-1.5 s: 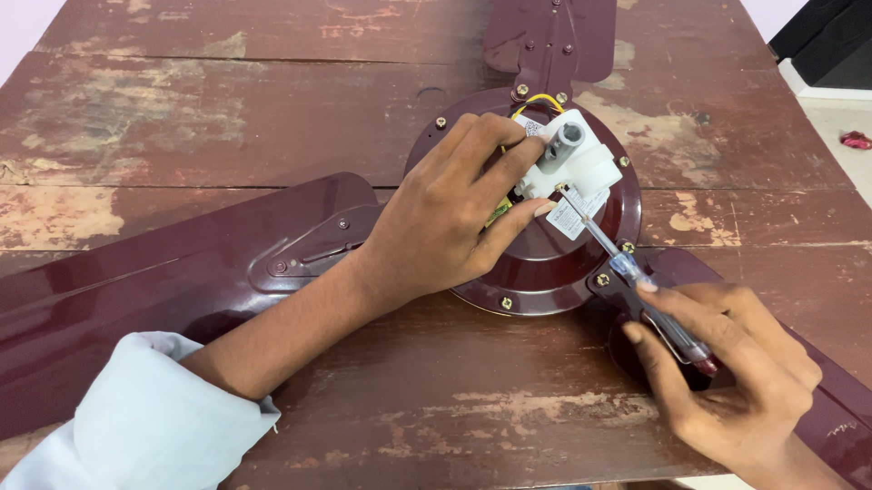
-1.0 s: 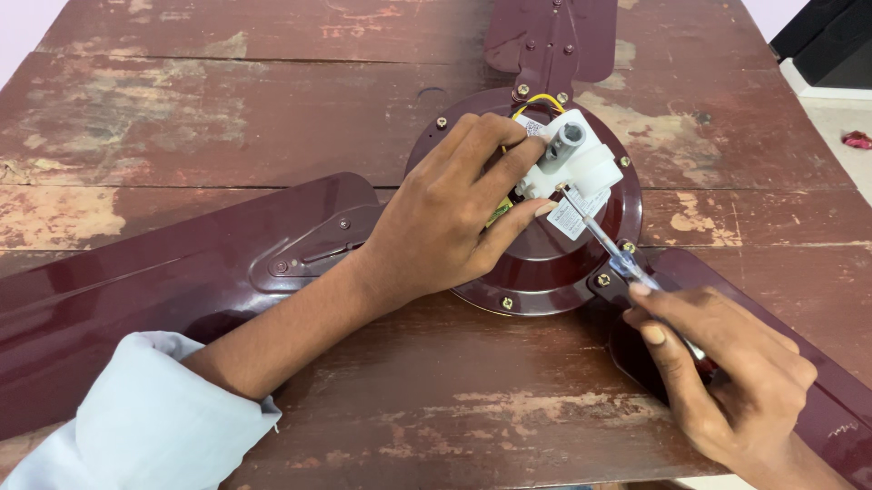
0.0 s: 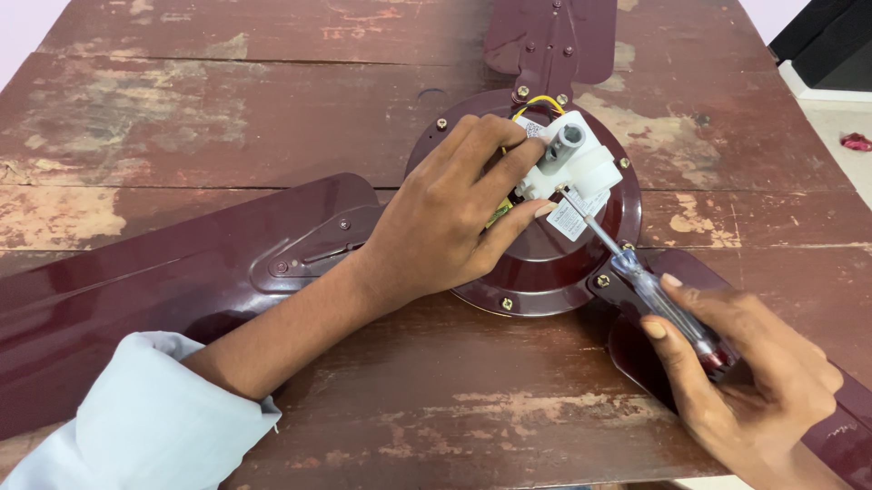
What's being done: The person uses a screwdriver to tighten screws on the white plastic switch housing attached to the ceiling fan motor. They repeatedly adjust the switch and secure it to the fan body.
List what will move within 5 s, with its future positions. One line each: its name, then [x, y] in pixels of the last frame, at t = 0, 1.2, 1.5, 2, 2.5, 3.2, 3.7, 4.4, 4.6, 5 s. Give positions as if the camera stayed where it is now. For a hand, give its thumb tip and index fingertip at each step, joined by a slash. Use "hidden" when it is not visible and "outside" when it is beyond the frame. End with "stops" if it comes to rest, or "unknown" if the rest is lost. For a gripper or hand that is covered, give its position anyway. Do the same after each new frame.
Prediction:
clear blue tester screwdriver: [644, 280] [635, 281] [640, 283] [643, 278] [633, 282] [634, 282] [654, 275] [638, 273] [624, 277] [645, 271]
right hand: [654, 313]/[681, 288] [634, 323]/[639, 294] [644, 320]/[658, 279] [647, 324]/[679, 279] [640, 325]/[643, 287] [635, 319]/[650, 282] [693, 308]/[691, 268] [650, 316]/[652, 291] [644, 318]/[623, 285] [655, 316]/[648, 284]

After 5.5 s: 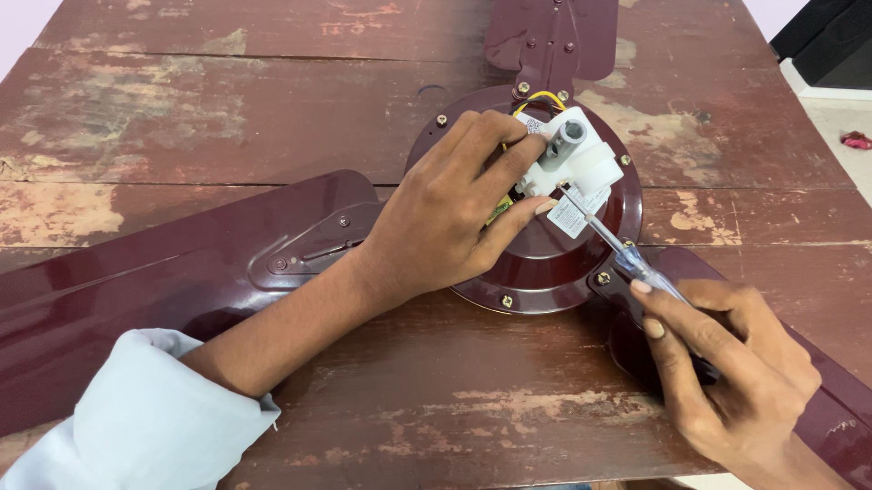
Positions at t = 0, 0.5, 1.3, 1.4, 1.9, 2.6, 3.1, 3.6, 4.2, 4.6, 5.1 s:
clear blue tester screwdriver: [643, 274] [639, 274] [638, 271] [641, 269] [661, 254] [662, 259] [654, 259] [650, 261] [644, 265] [639, 269] [648, 256]
right hand: [654, 313]/[649, 282] [651, 315]/[643, 280] [665, 309]/[656, 269] [667, 313]/[659, 272] [704, 294]/[686, 253] [694, 302]/[700, 259] [671, 302]/[678, 263] [670, 306]/[677, 268] [661, 297]/[664, 248] [699, 284]/[654, 263] [682, 294]/[669, 250]

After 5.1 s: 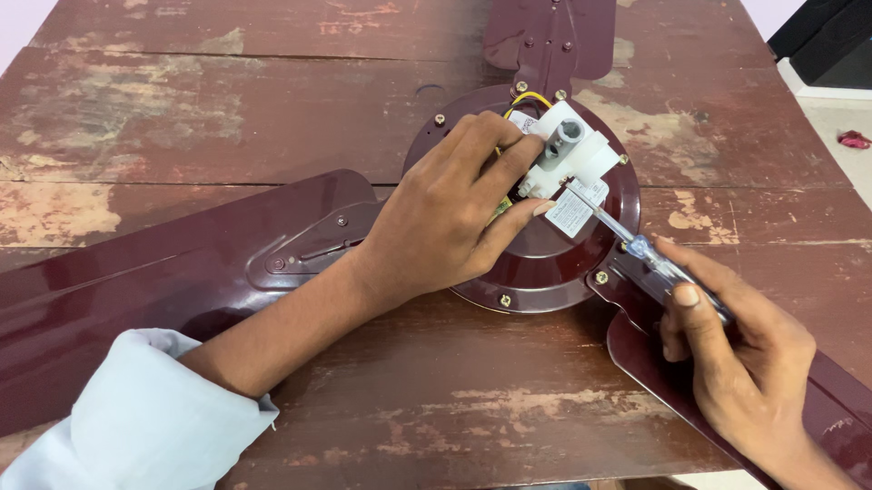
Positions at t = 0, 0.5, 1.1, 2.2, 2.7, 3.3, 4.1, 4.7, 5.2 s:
clear blue tester screwdriver: [647, 255] [647, 254] [640, 250] [630, 224] [613, 234] [619, 238] [621, 249] [636, 240] [644, 236]
white plastic switch housing: [570, 152] [571, 153] [569, 152] [578, 138] [569, 142] [566, 143] [564, 144] [563, 127] [536, 123]
left hand: [545, 208]/[536, 143] [545, 207]/[537, 143] [543, 204]/[533, 140] [545, 198]/[548, 121] [530, 200]/[539, 132] [533, 201]/[537, 136] [536, 218]/[529, 129] [531, 188]/[513, 119] [513, 151]/[486, 82]
right hand: [681, 293]/[668, 249] [671, 293]/[665, 246] [664, 287]/[652, 245] [638, 256]/[621, 208] [623, 272]/[603, 211] [616, 267]/[600, 210] [618, 268]/[614, 213] [629, 259]/[628, 203] [636, 255]/[637, 201]

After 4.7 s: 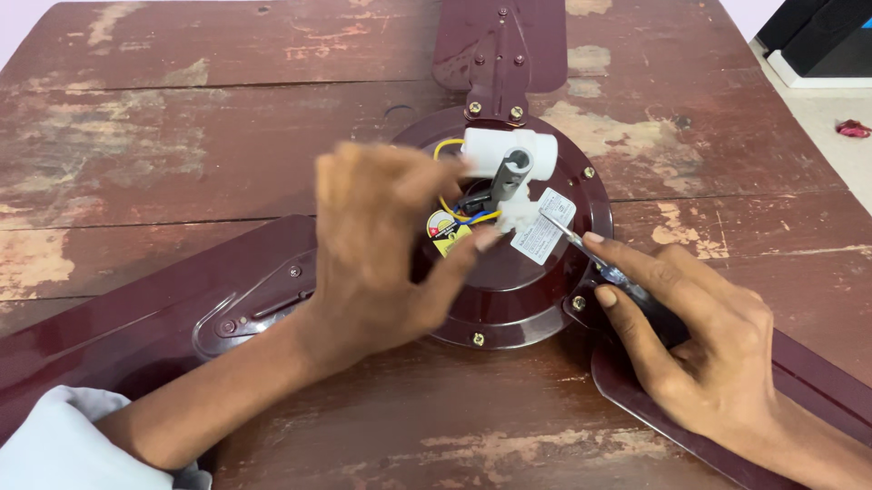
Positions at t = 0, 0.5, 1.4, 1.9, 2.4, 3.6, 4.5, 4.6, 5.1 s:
clear blue tester screwdriver: [612, 275] [619, 271] [617, 276] [613, 277] [610, 278] [606, 292] stops
white plastic switch housing: [514, 167] [485, 165] [525, 205] [521, 174] [508, 169] [523, 211] [472, 188] [472, 191] [515, 217]
left hand: [488, 231]/[456, 164] [463, 195]/[428, 124] [466, 196]/[435, 162] [474, 203]/[442, 168] [477, 204]/[444, 172] [469, 208]/[456, 175] [474, 210]/[457, 148] [476, 211]/[458, 149] [469, 215]/[466, 179]
right hand: [607, 295]/[600, 237] [613, 290]/[609, 234] [611, 292]/[608, 239] [606, 294]/[603, 242] [607, 296]/[599, 243] [605, 299]/[595, 259] stops

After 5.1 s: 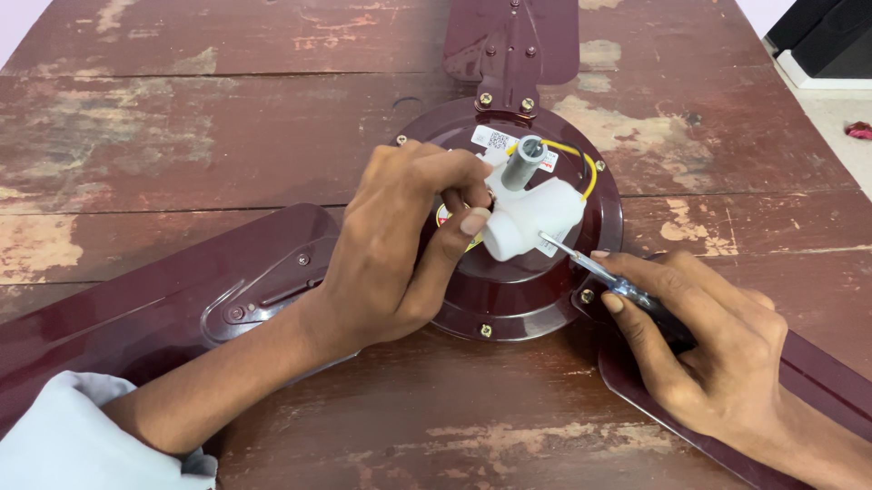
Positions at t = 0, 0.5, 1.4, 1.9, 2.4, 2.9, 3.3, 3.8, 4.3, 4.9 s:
clear blue tester screwdriver: [614, 283] [611, 281] [607, 262] [603, 264] [614, 261] [613, 259] [610, 260] [608, 260] [609, 256] [621, 251]
white plastic switch housing: [529, 211] [544, 179] [545, 170] [544, 169] [543, 171] stops
left hand: [482, 209]/[479, 172] [479, 206]/[485, 168] [486, 219]/[491, 168] [487, 222]/[501, 148] [496, 224]/[503, 148] [495, 225]/[503, 145] [499, 224]/[507, 142] [502, 225]/[506, 142] [502, 225]/[505, 142] [505, 229]/[508, 149]
right hand: [615, 296]/[610, 254] [612, 295]/[601, 245] [612, 285]/[600, 230] [608, 292]/[599, 228] [622, 283]/[619, 228] [635, 274]/[590, 236] [613, 282]/[597, 235] [617, 284]/[602, 223] [610, 269]/[587, 234] [624, 257]/[621, 252]

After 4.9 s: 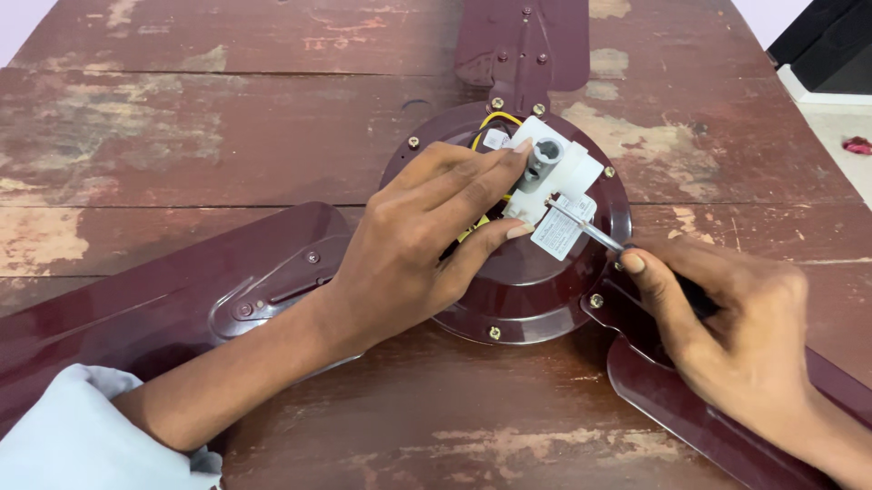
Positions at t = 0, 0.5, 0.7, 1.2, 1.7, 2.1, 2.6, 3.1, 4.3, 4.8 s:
clear blue tester screwdriver: [631, 256] [637, 252] [636, 253] [635, 253] [628, 253] [630, 257] [630, 251] [645, 259] [637, 283] [646, 266]
white plastic switch housing: [555, 170] [558, 168] [557, 170] [556, 171] [554, 170] [552, 170] [553, 169] [554, 171] [517, 216] [540, 159]
left hand: [519, 230]/[527, 150] [523, 228]/[531, 149] [521, 229]/[526, 151] [521, 230]/[528, 154] [519, 229]/[526, 150] [519, 230]/[526, 154] [517, 230]/[524, 152] [500, 215]/[523, 148] [472, 201]/[460, 187] [500, 217]/[484, 183]
right hand: [634, 261]/[630, 257] [636, 269]/[655, 240] [643, 265]/[654, 229] [654, 264]/[651, 238] [620, 257]/[634, 224] [642, 259]/[657, 238] [642, 252]/[651, 225] [647, 264]/[662, 234] [635, 288]/[647, 254] [644, 271]/[662, 253]

